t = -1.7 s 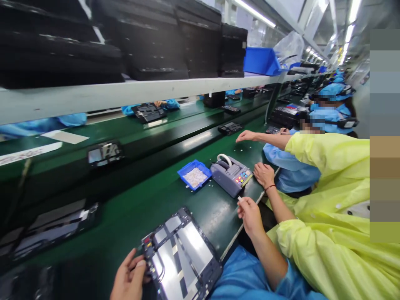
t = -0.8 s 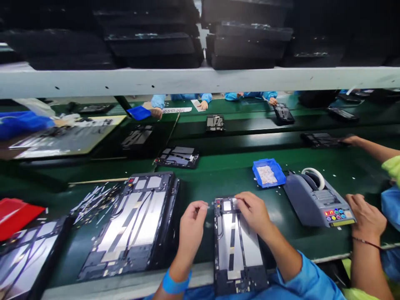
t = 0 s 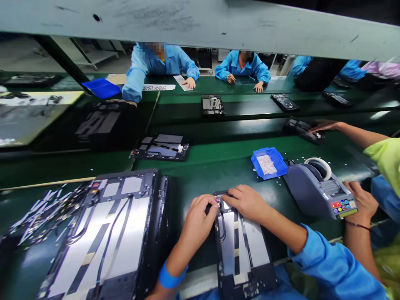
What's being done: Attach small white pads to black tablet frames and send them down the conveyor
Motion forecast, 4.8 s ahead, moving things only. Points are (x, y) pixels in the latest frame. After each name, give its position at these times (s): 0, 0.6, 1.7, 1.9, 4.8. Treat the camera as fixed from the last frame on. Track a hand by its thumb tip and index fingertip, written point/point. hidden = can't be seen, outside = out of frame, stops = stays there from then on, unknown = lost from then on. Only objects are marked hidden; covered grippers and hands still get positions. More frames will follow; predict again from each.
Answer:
black tablet frame: (242, 246) (244, 246) (248, 243) (248, 244) (28, 269)
left hand: (215, 204)/(218, 208) (221, 196)/(220, 200) (218, 198)/(220, 200) (218, 199)/(219, 200) outside/(23, 271)
right hand: (229, 203)/(223, 198) (229, 201)/(224, 197) (229, 202)/(224, 198) (230, 202)/(224, 198) (95, 249)/(123, 219)

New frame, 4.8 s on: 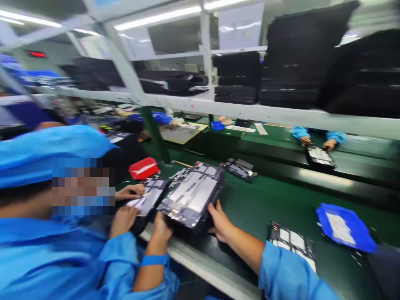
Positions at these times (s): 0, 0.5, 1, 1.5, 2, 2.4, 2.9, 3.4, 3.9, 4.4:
black tablet frame: (193, 193) (207, 189) stops
black tablet frame: (291, 248) (291, 248) (302, 258) (304, 257) (302, 261) (302, 262) (298, 261) (297, 263) (295, 265) (294, 267)
left hand: (174, 195)/(181, 195) (257, 242)/(258, 232) (266, 218)/(271, 215) (270, 222)/(275, 224) (270, 226)/(270, 224) (271, 225)/(268, 223) (272, 226)/(271, 228) (271, 230)/(272, 234) (271, 227)/(270, 229) (272, 227)/(269, 229)
right hand: (207, 202)/(213, 197) (313, 250)/(315, 238) (285, 227)/(280, 225) (277, 225)/(272, 222) (273, 227)/(272, 225) (276, 228)/(269, 224) (276, 227)/(273, 226) (275, 228)/(271, 228) (328, 223)/(325, 225) (274, 229)/(272, 232)

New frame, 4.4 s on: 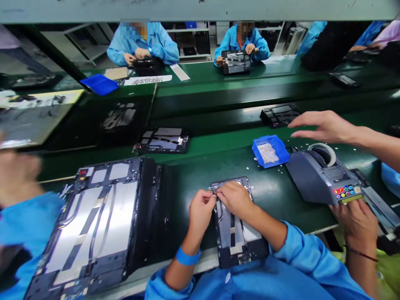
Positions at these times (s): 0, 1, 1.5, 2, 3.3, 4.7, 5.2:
small piece of white tape: hidden hidden hidden hidden hidden (347, 205) (225, 195)
left hand: (215, 195)/(213, 198) (183, 206)/(192, 200) unknown
right hand: (218, 194)/(218, 197) (232, 190)/(230, 194) (245, 173)/(239, 174) (220, 185)/(223, 190) (227, 194)/(217, 192) (357, 199)/(353, 194) (234, 199)/(234, 204)

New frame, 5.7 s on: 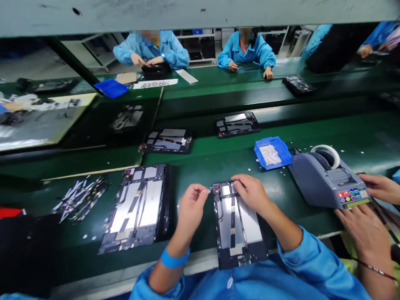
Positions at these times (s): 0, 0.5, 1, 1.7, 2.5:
small piece of white tape: (208, 191) (219, 186) (221, 186) (221, 185) (217, 185)
left hand: (209, 189)/(207, 191) (216, 191)/(218, 194) (218, 186)/(219, 191) (219, 183)/(220, 188) (217, 189)/(216, 181)

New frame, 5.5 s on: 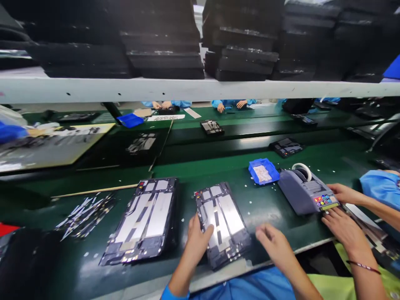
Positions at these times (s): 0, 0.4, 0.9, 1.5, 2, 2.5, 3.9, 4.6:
black tablet frame: (222, 223) (234, 236) (238, 228) (236, 229) (234, 229) (236, 229) (234, 231) (232, 234)
left hand: (209, 226)/(205, 212) (213, 234)/(209, 213) (211, 206)/(217, 204) (213, 208)/(212, 205) (215, 210)/(216, 211) (215, 209)/(216, 210) (215, 210)/(213, 212) (208, 210)/(212, 206)
right hand: (253, 235)/(251, 238) (250, 231)/(249, 232) (241, 200)/(237, 198) (217, 206)/(215, 208) (219, 208)/(215, 208) (233, 196)/(232, 200) (234, 196)/(232, 199) (219, 200)/(221, 206)

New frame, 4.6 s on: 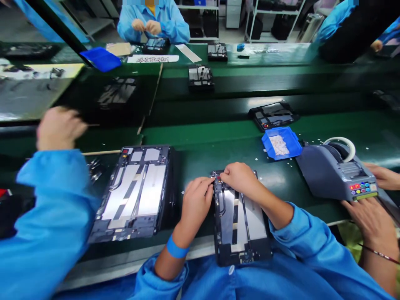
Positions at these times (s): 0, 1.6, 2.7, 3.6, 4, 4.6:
black tablet frame: (240, 217) (241, 215) (238, 211) (250, 223) (241, 211) (242, 219)
small piece of white tape: hidden hidden (364, 209) (238, 189) (211, 184) (221, 176)
left hand: (210, 185)/(216, 180) (211, 178)/(215, 174) (222, 177)/(214, 169) (238, 190)/(234, 191) (212, 181)/(207, 182) (218, 192)/(221, 196)
right hand: (223, 174)/(226, 180) (228, 186)/(220, 183) (359, 202)/(349, 200) (235, 192)/(233, 193) (246, 178)/(241, 177) (234, 179)/(224, 175)

